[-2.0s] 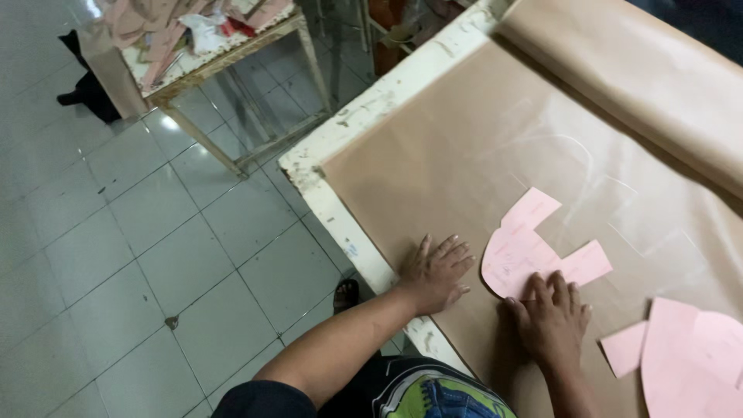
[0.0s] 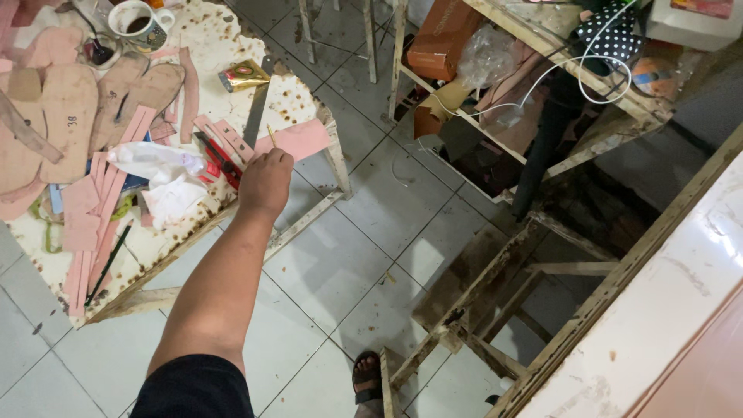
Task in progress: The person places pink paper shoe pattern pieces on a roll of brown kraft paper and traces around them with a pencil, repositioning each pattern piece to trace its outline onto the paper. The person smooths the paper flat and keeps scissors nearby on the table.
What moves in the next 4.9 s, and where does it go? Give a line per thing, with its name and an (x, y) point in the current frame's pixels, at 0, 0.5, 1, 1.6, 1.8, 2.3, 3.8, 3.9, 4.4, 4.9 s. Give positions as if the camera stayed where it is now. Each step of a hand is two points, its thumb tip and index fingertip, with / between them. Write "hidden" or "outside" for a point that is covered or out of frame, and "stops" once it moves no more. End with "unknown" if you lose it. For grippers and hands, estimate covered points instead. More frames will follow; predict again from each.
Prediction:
thin yellow pencil: (272, 137) (277, 138) (353, 198) (504, 320) hidden hidden outside outside outside outside
roll of brown kraft paper: (708, 377) (708, 377) (708, 377) (708, 377) (708, 377) outside outside outside outside outside
left hand: (286, 166)/(291, 163) (301, 162)/(304, 160) (285, 156)/(289, 148) (483, 321)/(474, 313) outside outside outside outside outside outside

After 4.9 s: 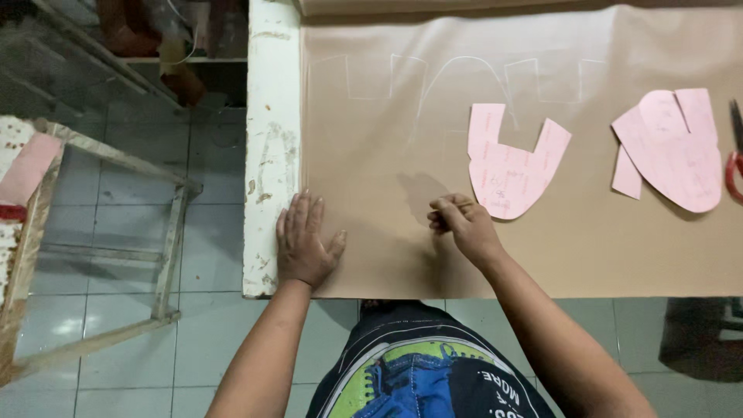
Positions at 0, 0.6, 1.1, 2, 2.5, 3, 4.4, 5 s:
thin yellow pencil: (455, 207) (401, 172) (400, 174) (442, 163) (402, 175) (402, 175) (498, 73) (555, 157)
left hand: (341, 234)/(317, 198) (340, 239)/(319, 203) (340, 239)/(320, 204) (344, 239)/(331, 205) (345, 239)/(331, 205) (343, 240)/(331, 206) (336, 248)/(324, 211) (335, 249)/(323, 213)
right hand: (444, 201)/(434, 207) (390, 176)/(389, 172) (388, 176)/(389, 174) (423, 164)/(428, 160) (386, 176)/(393, 174) (386, 177)/(391, 175) (480, 64)/(485, 64) (536, 146)/(540, 144)

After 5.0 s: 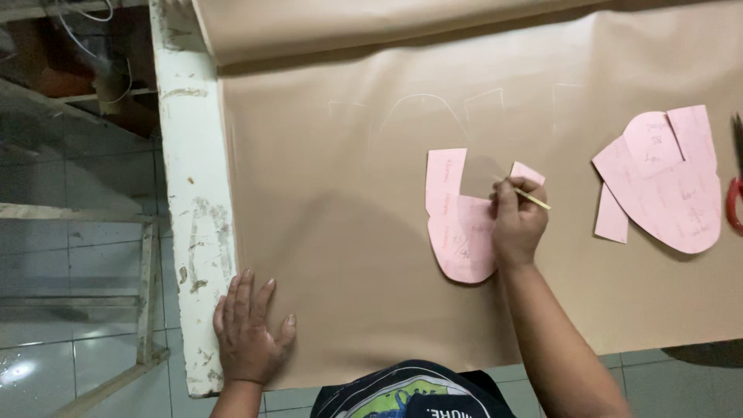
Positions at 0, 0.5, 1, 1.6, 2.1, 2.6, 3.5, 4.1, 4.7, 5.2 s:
thin yellow pencil: (524, 194) (501, 230) (563, 241) (604, 243) (647, 246) (689, 249) (623, 334) hidden hidden hidden
pink U-shaped shoe pattern: (476, 224) (476, 224) (476, 224) (476, 224) (476, 224) (476, 224) (476, 224) (476, 224) (476, 224) (402, 243)
pink rounded shoe pattern: (654, 146) (654, 146) (654, 146) (654, 146) (641, 143) stops
roll of brown kraft paper: (557, 180) (557, 180) (557, 180) (557, 180) (557, 180) (557, 180) (556, 191) (547, 186) (544, 171) (551, 188)
left hand: (289, 319)/(270, 282) (286, 322)/(265, 285) (283, 321)/(262, 285) (281, 319)/(262, 284) (278, 308)/(262, 276) (458, 356)/(445, 312) (423, 357)/(423, 309) (427, 355)/(417, 310) (456, 355)/(430, 308) (384, 229)/(342, 215)
right hand: (502, 183)/(507, 178) (481, 223)/(484, 217) (547, 234)/(553, 231) (605, 235)/(595, 230) (651, 223)/(691, 216) (653, 252)/(679, 236) (624, 342)/(631, 306) outside outside outside

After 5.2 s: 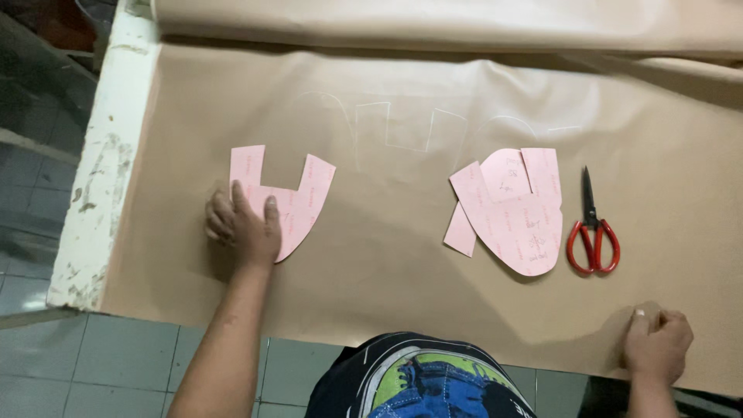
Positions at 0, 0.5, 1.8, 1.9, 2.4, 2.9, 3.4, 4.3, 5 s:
thin yellow pencil: hidden hidden (532, 142) (531, 141) (583, 180) (600, 231) (618, 284) (611, 277) (728, 177)
pink U-shaped shoe pattern: (515, 221) (516, 220) (421, 238) stops
pink rounded shoe pattern: (505, 178) (505, 181) (483, 199) stops
red-handled scissors: (591, 224) (591, 224) (591, 224) (591, 224) (591, 224) (552, 232) (507, 233) stops
left hand: (278, 202)/(244, 181) (392, 225)/(387, 193) (391, 241)/(380, 205) (392, 241)/(380, 206) (390, 240)/(380, 206) (385, 237)/(374, 205) (374, 235)/(364, 201) (372, 237)/(362, 200) (366, 241)/(354, 203)
right hand: (642, 310)/(667, 313) (513, 262)/(539, 241) (519, 137)/(519, 132) (518, 136)/(519, 132) (569, 180)/(563, 171) (537, 259)/(559, 249) (615, 270)/(589, 273) (593, 271)/(594, 267) (710, 161)/(714, 160)

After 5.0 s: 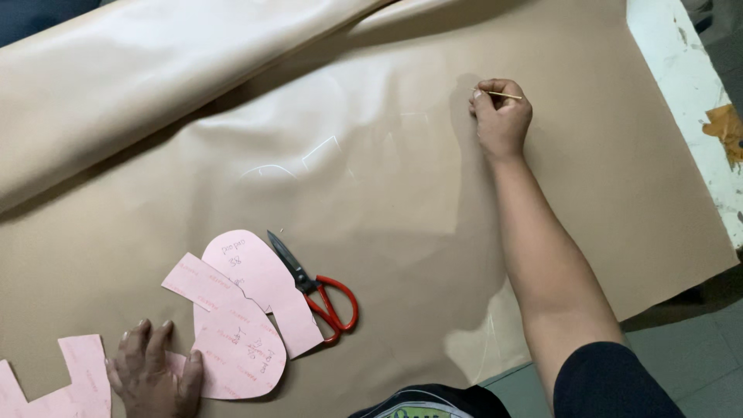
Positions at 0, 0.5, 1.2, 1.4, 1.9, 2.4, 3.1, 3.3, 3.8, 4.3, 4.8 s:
thin yellow pencil: (500, 94) (493, 91) (675, 181) (668, 185) (661, 183) (477, 224) hidden hidden hidden hidden (524, 347)
roll of brown kraft paper: (313, 250) (313, 250) (313, 250) (313, 250) (313, 250) (313, 250) (313, 250) (313, 250) (313, 250) (313, 250) (310, 214)
left hand: (198, 356)/(166, 325) (200, 354)/(165, 324) (204, 338)/(178, 312) (205, 334)/(178, 310) (197, 339)/(166, 307) (199, 348)/(165, 317) (203, 346)/(167, 316) (201, 347)/(166, 317) (207, 334)/(171, 305) (164, 411)/(116, 396) outside/(112, 396)
right hand: (476, 86)/(480, 82) (473, 83)/(475, 83) (650, 163)/(661, 163) (646, 168)/(657, 167) (641, 168)/(653, 168) (483, 223)/(466, 212) (386, 242)/(388, 211) (457, 212)/(473, 186) (331, 314)/(339, 280) (484, 310)/(512, 308) (502, 325)/(504, 342)

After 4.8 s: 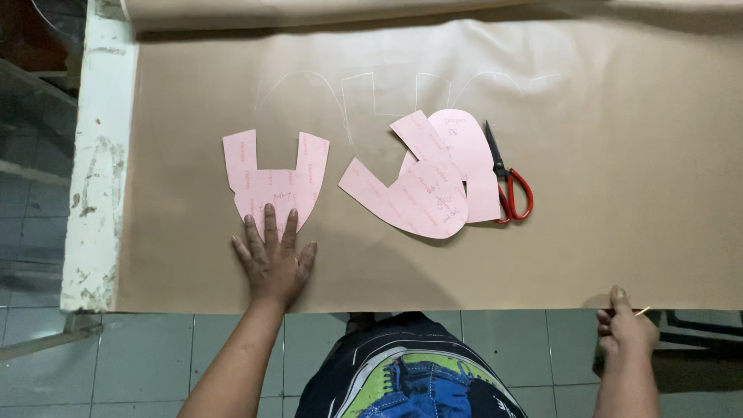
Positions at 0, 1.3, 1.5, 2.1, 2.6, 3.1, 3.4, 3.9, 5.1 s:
thin yellow pencil: (636, 313) hidden hidden hidden hidden (643, 79) hidden hidden hidden
pink U-shaped shoe pattern: (419, 193) (419, 193) (433, 121) (462, 95) (473, 121) (616, 54) (599, 23) (611, 69) (611, 69)
pink rounded shoe pattern: (463, 150) (463, 150) (432, 78) (452, 44) (464, 58) outside outside (553, 54) (553, 54)
red-handled scissors: (503, 173) (503, 173) (492, 118) (463, 152) (446, 173) (575, 114) (585, 68) (584, 96) (584, 96)
roll of brown kraft paper: (453, 157) (429, 114) (429, 114) (429, 114) (429, 114) (429, 114) (429, 114) (429, 114) (416, 145)
left hand: (314, 246)/(294, 211) (357, 167)/(350, 169) (372, 131)/(376, 135) (387, 107)/(390, 107) (427, 161)/(441, 144) (397, 130)/(392, 117) (414, 149)/(404, 113) (377, 210)/(372, 165) (314, 274)/(317, 265)
right hand: (620, 291)/(614, 307) (484, 176)/(508, 168) (461, 158)/(494, 146) (483, 126)/(512, 123) (484, 139)/(489, 136) (614, 67)/(616, 63) (606, 28)/(599, 32) (535, 108)/(549, 98) (391, 269)/(393, 264)

